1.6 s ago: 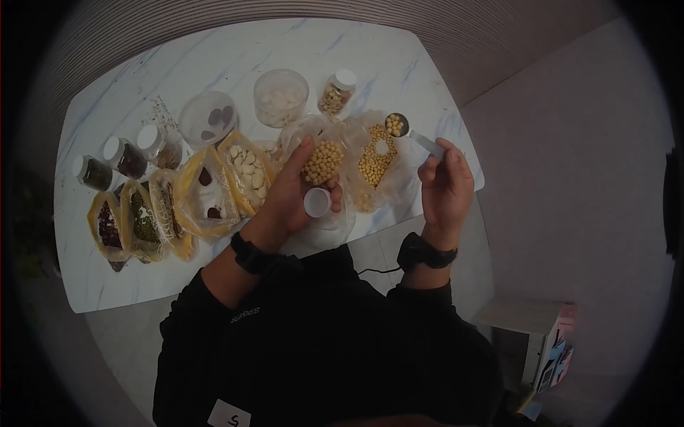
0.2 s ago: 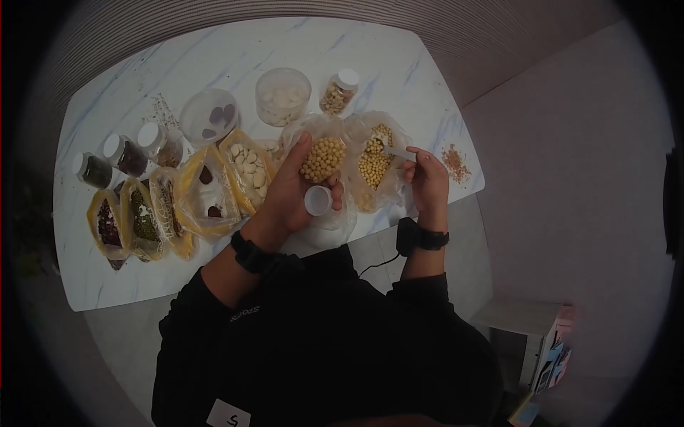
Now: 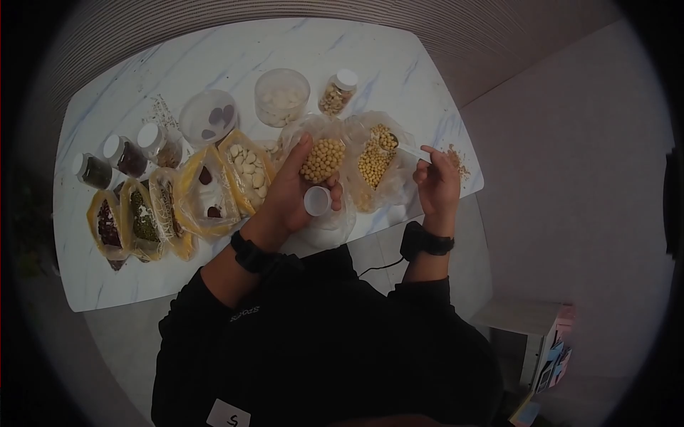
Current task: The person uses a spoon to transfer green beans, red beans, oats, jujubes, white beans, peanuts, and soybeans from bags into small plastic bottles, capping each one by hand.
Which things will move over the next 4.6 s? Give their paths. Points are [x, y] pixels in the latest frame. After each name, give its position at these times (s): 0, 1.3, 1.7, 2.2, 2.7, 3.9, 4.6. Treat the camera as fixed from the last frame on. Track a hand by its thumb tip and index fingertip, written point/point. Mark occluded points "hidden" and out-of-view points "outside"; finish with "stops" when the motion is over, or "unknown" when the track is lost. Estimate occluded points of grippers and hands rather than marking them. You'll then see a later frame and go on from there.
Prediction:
metal measuring spoon: [405, 147] [391, 157] [401, 154] [384, 140] [406, 148] [387, 140] [395, 150]
right hand: [437, 153]/[423, 145] [414, 159]/[405, 154] [433, 159]/[419, 153] [432, 158]/[416, 143] [425, 157]/[419, 148] [436, 154]/[420, 140] [411, 157]/[406, 150]

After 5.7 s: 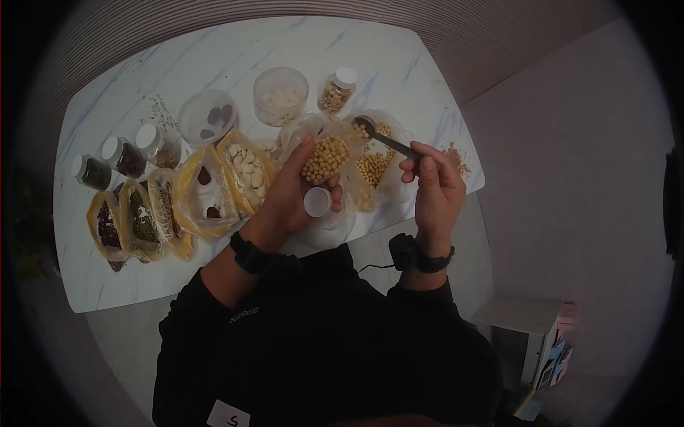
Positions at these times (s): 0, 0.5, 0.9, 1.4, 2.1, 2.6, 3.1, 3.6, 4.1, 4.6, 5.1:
metal measuring spoon: [386, 140] [398, 148] [380, 155] [417, 143] [406, 149] [388, 165] [415, 140] [395, 139] [388, 153] [401, 153] [384, 140]
right hand: [430, 157]/[418, 142] [417, 154]/[412, 147] [404, 153]/[394, 149] [450, 152]/[435, 144] [428, 155]/[422, 147] [415, 161]/[403, 159] [457, 150]/[439, 139] [434, 168]/[426, 151] [411, 154]/[403, 151] [433, 154]/[418, 151] [424, 159]/[414, 144]

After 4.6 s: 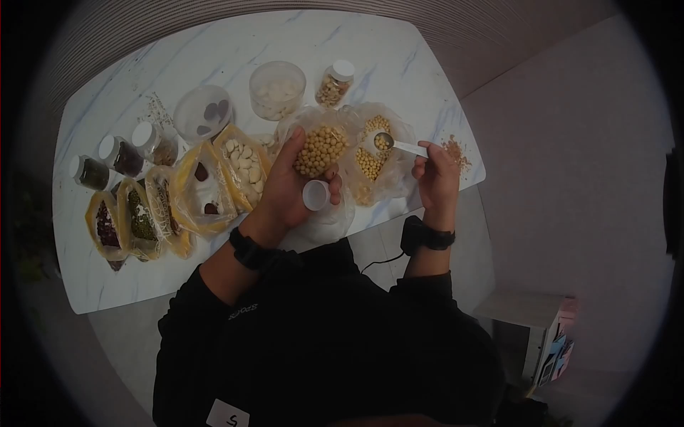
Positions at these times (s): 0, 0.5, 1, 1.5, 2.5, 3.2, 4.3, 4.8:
metal measuring spoon: [401, 145] [383, 132] [394, 135] [381, 154] [382, 133] [397, 157] [397, 158] [403, 154]
right hand: [433, 146]/[418, 143] [424, 151]/[413, 135] [411, 140]/[409, 135] [405, 148]/[394, 146] [420, 159]/[413, 141] [411, 167]/[408, 155] [415, 159]/[412, 153] [431, 153]/[418, 151]

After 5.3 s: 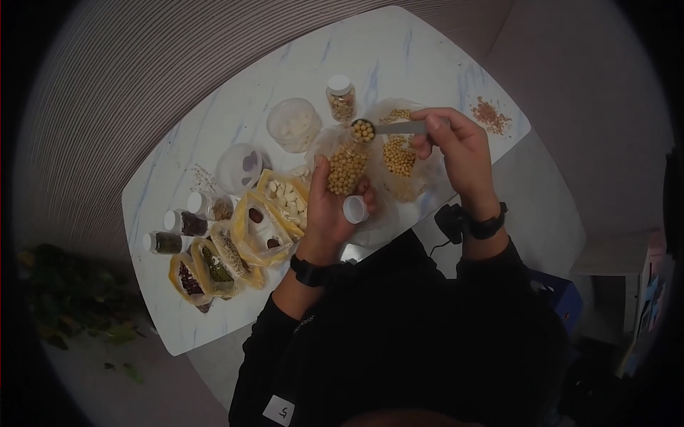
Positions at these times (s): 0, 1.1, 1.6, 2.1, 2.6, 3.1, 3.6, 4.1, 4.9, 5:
metal measuring spoon: [389, 128] [412, 150] [414, 117] [367, 144] [422, 148] [409, 155] [417, 112] [375, 133] [405, 157] [408, 153]
clear plastic bottle of soybeans: [348, 163] [332, 162] [345, 161] [339, 165] stops
left hand: [317, 156]/[359, 156] [297, 161]/[348, 154] [313, 157]/[357, 157] [306, 160]/[352, 154] stops
right hand: [432, 117]/[413, 114] [433, 135]/[422, 140] [459, 108]/[438, 106] [414, 154]/[402, 141] [437, 134]/[437, 136] [430, 132]/[418, 140] [463, 105]/[440, 102] [415, 142]/[407, 130] [423, 141]/[417, 147] [432, 135]/[423, 143]

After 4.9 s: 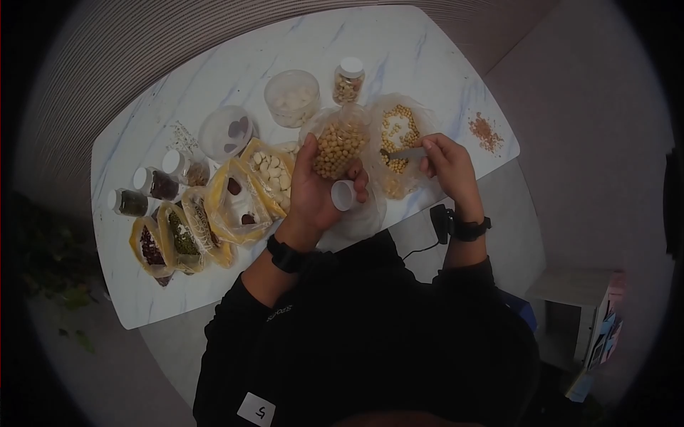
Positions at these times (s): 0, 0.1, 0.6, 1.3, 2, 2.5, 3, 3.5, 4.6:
metal measuring spoon: [403, 154] [406, 151] [414, 110] [417, 130] [408, 149] [414, 111] [415, 118] [398, 139] [384, 119]
right hand: [426, 142]/[417, 147] [434, 138]/[424, 144] [461, 119]/[446, 110] [443, 136]/[441, 125] [437, 139]/[426, 142] [462, 118]/[447, 110] [457, 125]/[454, 113] [424, 138]/[419, 132] [439, 131]/[433, 115]

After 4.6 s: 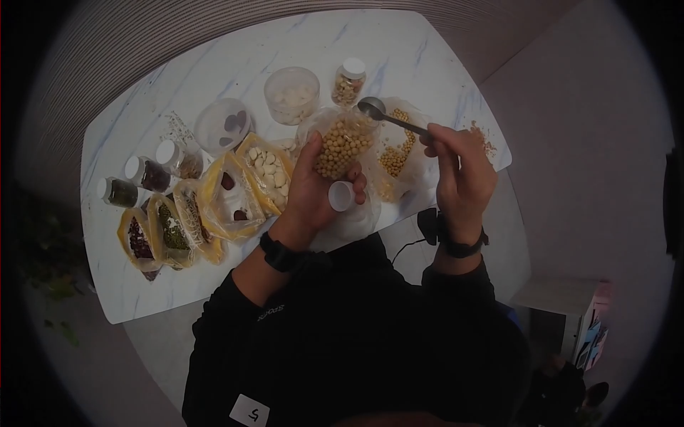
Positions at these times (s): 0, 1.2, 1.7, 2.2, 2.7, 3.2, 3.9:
metal measuring spoon: [397, 121] [376, 173] [376, 173] [376, 173] [376, 173] hidden hidden
clear plastic bottle of soybeans: [345, 145] [330, 136] [334, 139] [353, 152] [360, 164] stops
white bottle cap: [341, 195] [335, 191] [381, 174] [378, 136] [383, 158] [378, 159] [378, 160]
left hand: [314, 132]/[357, 138] [293, 130]/[337, 119] [297, 132]/[341, 129] [324, 139]/[360, 150] [327, 143]/[369, 165] [323, 140]/[369, 158] [322, 140]/[368, 159]
right hand: [441, 137]/[437, 121] [345, 210]/[337, 180] [371, 194]/[385, 154] [382, 160]/[380, 112] [392, 181]/[374, 134] [376, 203]/[375, 141] [379, 186]/[372, 141]

